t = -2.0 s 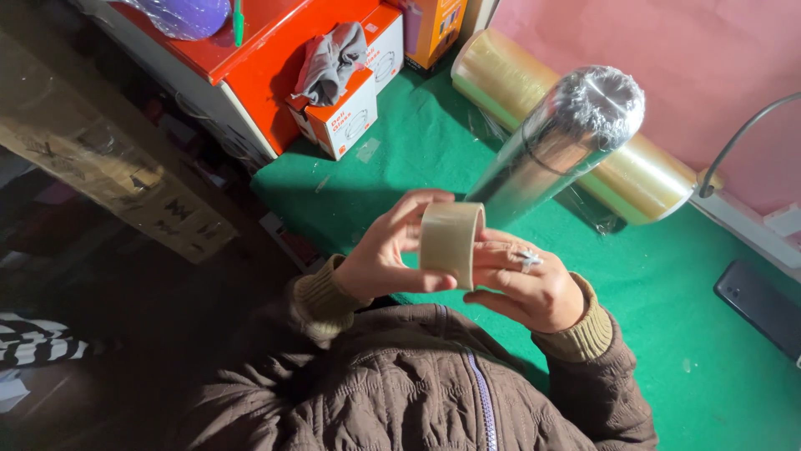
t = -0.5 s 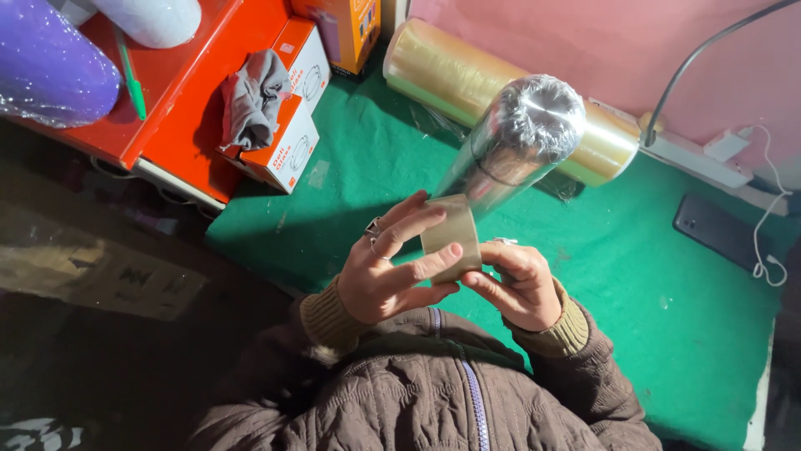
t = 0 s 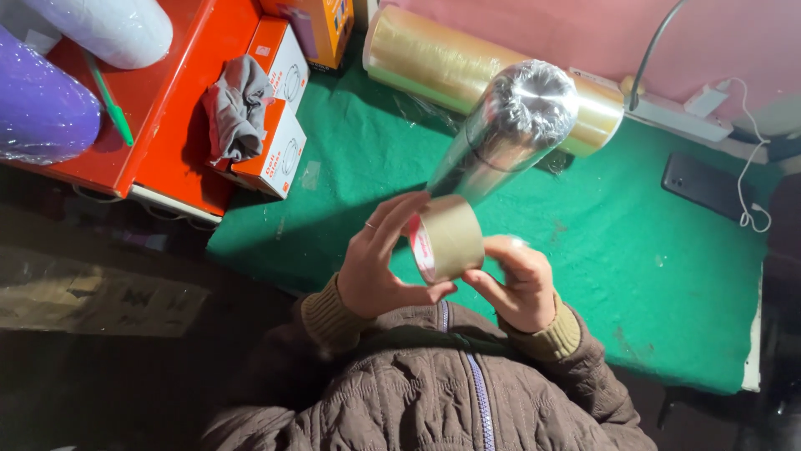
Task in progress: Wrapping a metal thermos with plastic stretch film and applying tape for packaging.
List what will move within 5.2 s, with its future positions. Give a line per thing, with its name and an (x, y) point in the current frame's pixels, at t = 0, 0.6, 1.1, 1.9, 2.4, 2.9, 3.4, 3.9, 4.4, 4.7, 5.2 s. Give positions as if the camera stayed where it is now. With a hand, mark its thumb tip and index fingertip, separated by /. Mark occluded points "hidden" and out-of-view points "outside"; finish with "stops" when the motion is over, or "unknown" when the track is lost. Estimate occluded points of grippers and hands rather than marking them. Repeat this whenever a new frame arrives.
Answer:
roll of clear packing tape: (447, 239) (417, 240) (400, 246) (400, 256) (404, 247) (407, 246) (408, 251) (407, 250) (409, 246) (408, 244) (410, 235)
film-wrapped steel thermos: (501, 135) (501, 135) (501, 135) (421, 108) (409, 122) stops
left hand: (451, 292)/(422, 194) (431, 281)/(395, 205) (416, 289)/(374, 216) (412, 295)/(376, 223) (414, 290)/(383, 221) (412, 279)/(397, 225) (414, 283)/(396, 233) (400, 268)/(397, 232) (416, 288)/(393, 228) (421, 288)/(380, 215) (407, 254)/(407, 234)
right hand: (470, 276)/(472, 248) (451, 271)/(454, 250) (452, 232)/(546, 169) (398, 174)/(426, 118) (455, 263)/(462, 233) (438, 267)/(458, 240) (443, 275)/(458, 242) (443, 273)/(459, 235) (445, 271)/(456, 237) (437, 276)/(435, 251) (423, 273)/(423, 256)

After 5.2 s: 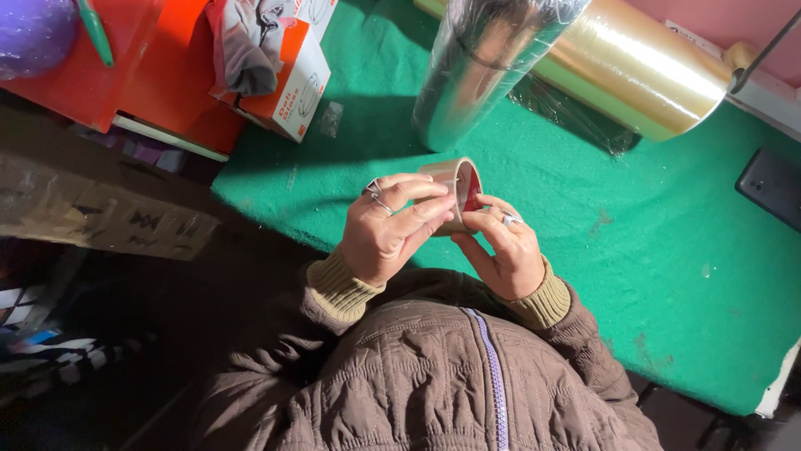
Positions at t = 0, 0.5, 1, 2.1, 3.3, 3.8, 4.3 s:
left hand: (446, 219)/(450, 198) (442, 208)/(440, 200) (433, 207)/(429, 202) (425, 210)/(410, 200) (385, 356)/(410, 359) (391, 353)/(418, 355) outside
right hand: (457, 239)/(461, 221) (440, 251)/(449, 222) (442, 251)/(463, 229) (454, 247)/(478, 223) unknown

